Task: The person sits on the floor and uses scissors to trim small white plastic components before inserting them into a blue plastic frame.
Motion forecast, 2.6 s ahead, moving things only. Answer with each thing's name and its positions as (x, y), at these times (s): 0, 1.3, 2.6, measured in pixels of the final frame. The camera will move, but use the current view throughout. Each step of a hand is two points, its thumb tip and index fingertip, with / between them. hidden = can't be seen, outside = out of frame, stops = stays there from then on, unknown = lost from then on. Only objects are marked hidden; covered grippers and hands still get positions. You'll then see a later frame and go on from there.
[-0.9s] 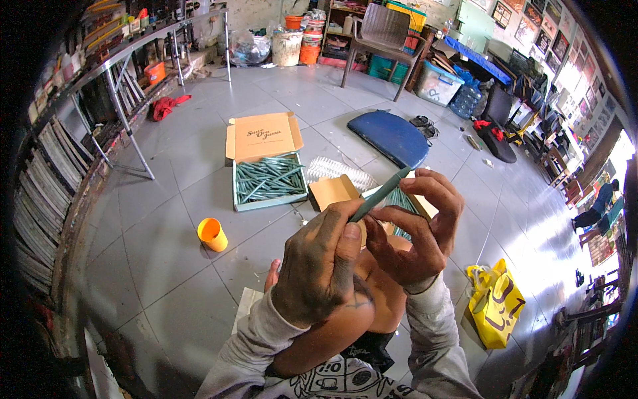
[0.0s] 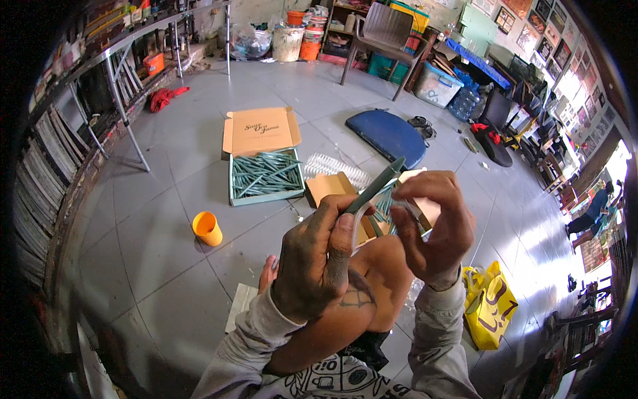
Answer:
clear plastic pen wrapper: (374, 202) (402, 190) (429, 170)
right hand: (393, 211)/(417, 187) (429, 183)/(440, 177) (455, 161)/(466, 160)

